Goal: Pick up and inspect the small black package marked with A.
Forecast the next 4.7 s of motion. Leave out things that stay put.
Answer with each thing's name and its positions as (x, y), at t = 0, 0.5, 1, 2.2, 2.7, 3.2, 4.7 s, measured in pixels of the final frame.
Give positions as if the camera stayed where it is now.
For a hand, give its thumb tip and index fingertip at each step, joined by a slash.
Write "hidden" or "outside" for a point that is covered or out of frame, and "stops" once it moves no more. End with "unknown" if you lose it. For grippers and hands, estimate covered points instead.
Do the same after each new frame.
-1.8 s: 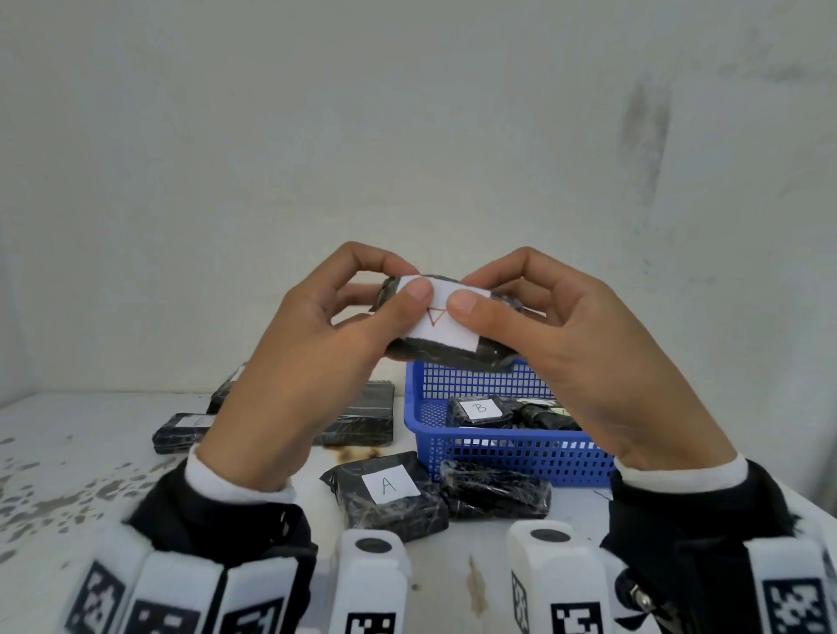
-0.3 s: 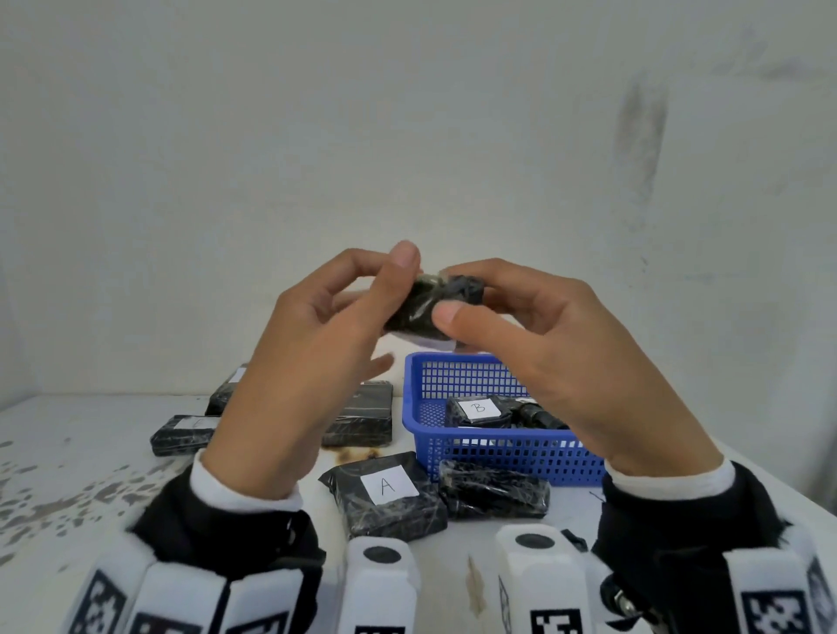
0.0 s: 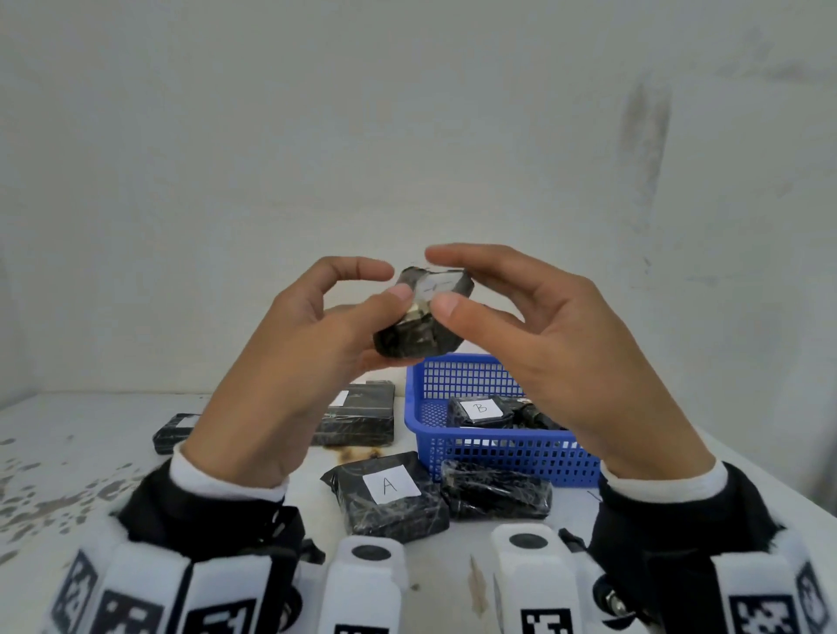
small black package with red A label: (424, 312) (441, 311) (448, 336) (437, 310) (449, 324) (439, 301) (475, 344)
left hand: (411, 292)/(407, 279) (434, 292)/(425, 261) (437, 293)/(440, 277) (423, 286)/(420, 259) (434, 282)/(455, 263) (428, 281)/(421, 262) (420, 309)/(420, 309)
right hand: (434, 305)/(423, 259) (444, 309)/(460, 226) (442, 302)/(435, 263) (443, 316)/(467, 216) (455, 294)/(451, 277) (465, 287)/(465, 237) (483, 342)/(475, 326)

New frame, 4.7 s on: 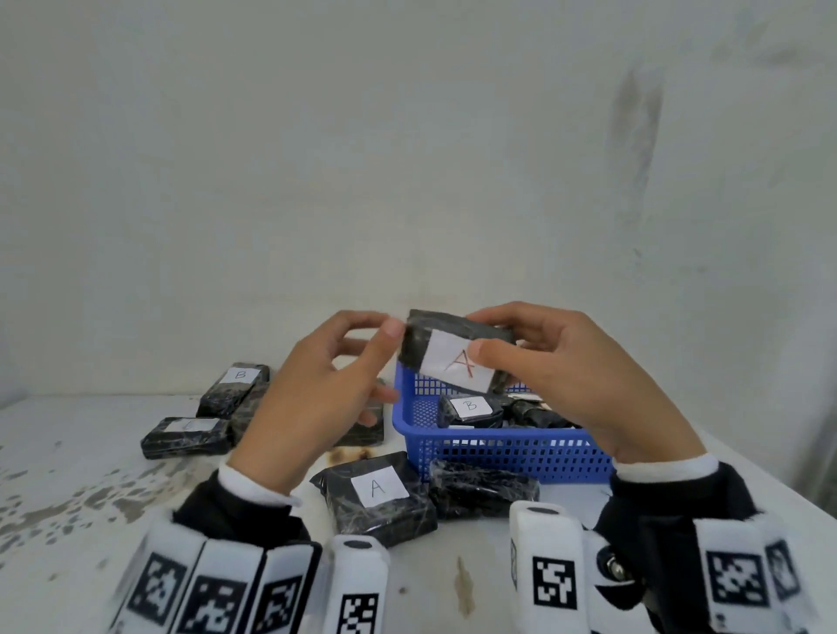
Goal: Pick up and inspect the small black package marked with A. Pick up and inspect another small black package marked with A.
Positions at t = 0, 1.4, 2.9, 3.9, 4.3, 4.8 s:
small black package with red A label: (456, 352) (431, 385) (425, 423) stops
oblong black package with A label: (483, 490) (483, 490) (483, 490) (452, 384) (452, 329) (458, 326)
left hand: (399, 318)/(400, 316) (405, 397)/(398, 372) (379, 396)/(379, 419) (426, 392)/(430, 359) (415, 339)/(422, 311) (459, 349)/(429, 319)
right hand: (465, 350)/(457, 333) (430, 373)/(433, 370) (498, 456)/(501, 453) (511, 339)/(479, 334) (511, 344)/(490, 297) (493, 362)/(491, 299)

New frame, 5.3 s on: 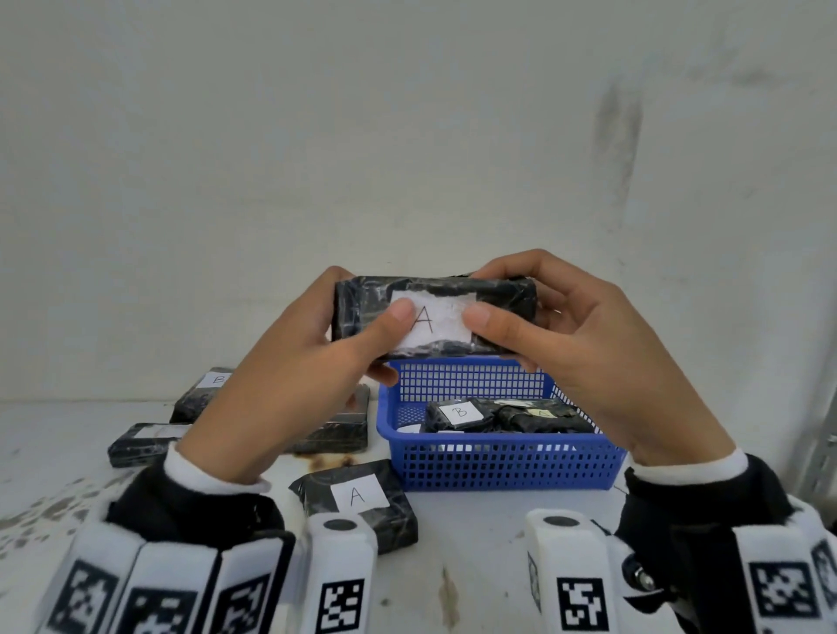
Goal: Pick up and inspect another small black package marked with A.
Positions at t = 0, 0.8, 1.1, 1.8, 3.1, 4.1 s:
oblong black package with A label: (435, 316) (453, 318) (427, 296) (436, 313) (431, 300) (421, 294)
left hand: (414, 299)/(394, 313) (405, 257)/(410, 313) (406, 292)/(376, 249) (420, 303)/(395, 283) (414, 306)/(397, 274) (397, 275)/(375, 244)
right hand: (473, 322)/(469, 295) (466, 303)/(480, 282) (486, 286)/(468, 245) (449, 323)/(464, 306) (446, 318)/(466, 274) (475, 278)/(463, 265)

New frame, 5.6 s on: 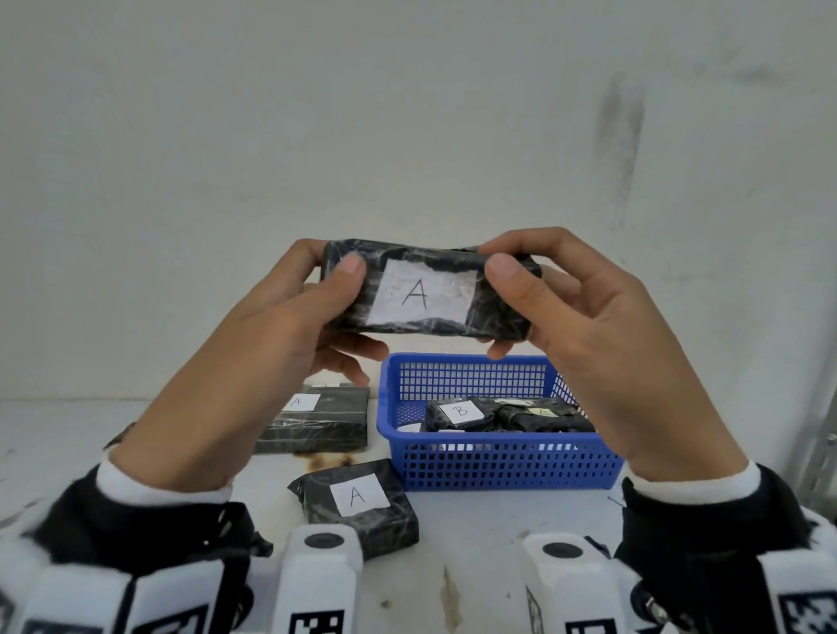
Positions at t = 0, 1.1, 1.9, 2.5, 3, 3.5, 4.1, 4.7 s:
oblong black package with A label: (429, 290) (420, 297) (428, 305) (425, 309) (442, 313) (432, 316) (419, 287) (426, 343)
left hand: (363, 265)/(385, 277) (374, 286)/(368, 271) (440, 294)/(381, 255) (458, 341)/(433, 252) (428, 304)/(448, 280) (390, 259)/(406, 264) (402, 309)/(407, 275) (417, 312)/(405, 330)
right hand: (500, 276)/(472, 262) (478, 293)/(452, 273) (450, 309)/(463, 296) (454, 302)/(428, 251) (440, 320)/(435, 269) (439, 314)/(431, 307) (415, 324)/(444, 241) (430, 306)/(426, 290)

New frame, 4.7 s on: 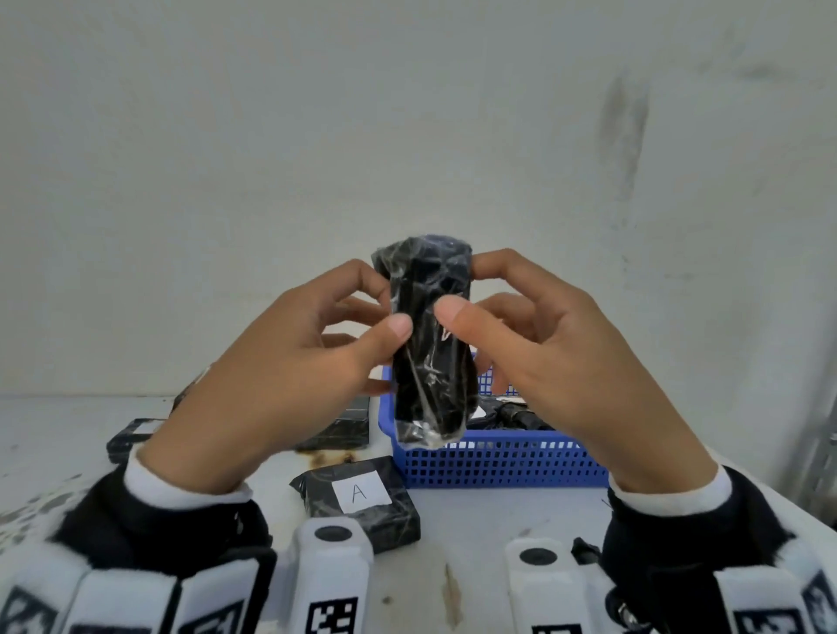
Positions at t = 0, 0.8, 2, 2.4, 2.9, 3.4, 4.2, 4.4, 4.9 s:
oblong black package with A label: (429, 340) (434, 300) (436, 324) (432, 350) (430, 317) (438, 321) (412, 282) (415, 288) (461, 329)
left hand: (421, 308)/(409, 327) (425, 294)/(401, 269) (423, 308)/(423, 302) (423, 301)/(414, 303) (428, 286)/(406, 292) (474, 353)/(452, 265) (403, 301)/(364, 252) (403, 288)/(381, 272) (370, 326)/(364, 331)
right hand: (433, 302)/(429, 287) (440, 321)/(426, 282) (434, 317)/(464, 211) (435, 303)/(441, 249) (439, 297)/(451, 245) (445, 287)/(438, 267) (462, 306)/(467, 256) (472, 295)/(467, 257) (499, 320)/(500, 304)

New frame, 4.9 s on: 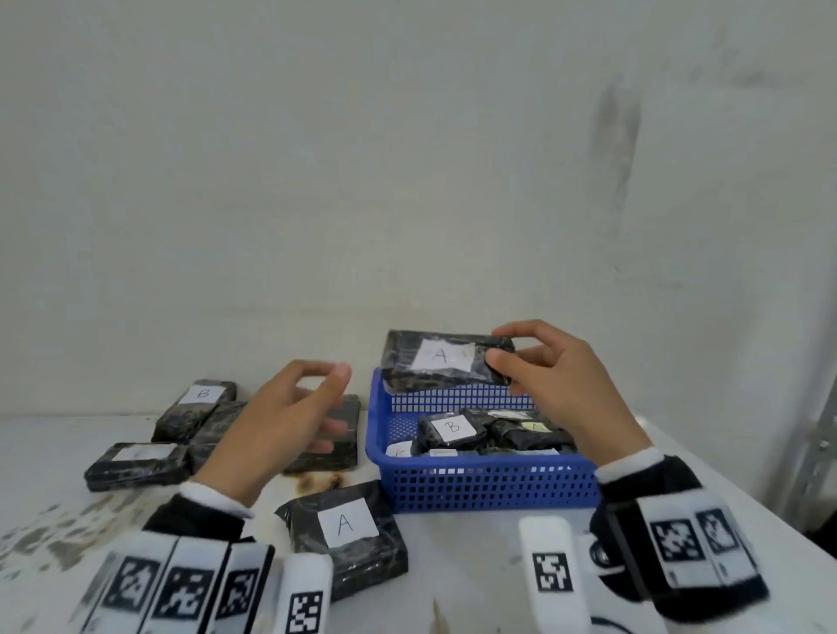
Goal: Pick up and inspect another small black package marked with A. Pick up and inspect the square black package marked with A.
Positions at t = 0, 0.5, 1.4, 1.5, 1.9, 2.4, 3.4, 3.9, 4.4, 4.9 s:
oblong black package with A label: (447, 361) (444, 382) (422, 408) stops
square black package with A label: (345, 535) (345, 535) (345, 535) (345, 535) (348, 536) (341, 512) (399, 317) (418, 320) (406, 322) (412, 341)
left hand: (353, 360)/(348, 361) (373, 375)/(363, 370) (374, 384)/(360, 379) (362, 386)/(344, 394) (340, 586)/(329, 480) (332, 567)/(299, 467) (390, 354)/(331, 239) (413, 408)/(350, 237) (338, 332)/(328, 235) (356, 337)/(339, 258)
right hand: (487, 348)/(488, 332) (460, 365)/(471, 364) (452, 371)/(459, 373) (457, 358)/(456, 358) (457, 410)/(452, 411) (411, 498)/(410, 482) (443, 364)/(477, 253) (438, 410)/(504, 208) (452, 362)/(499, 217) (471, 356)/(496, 241)

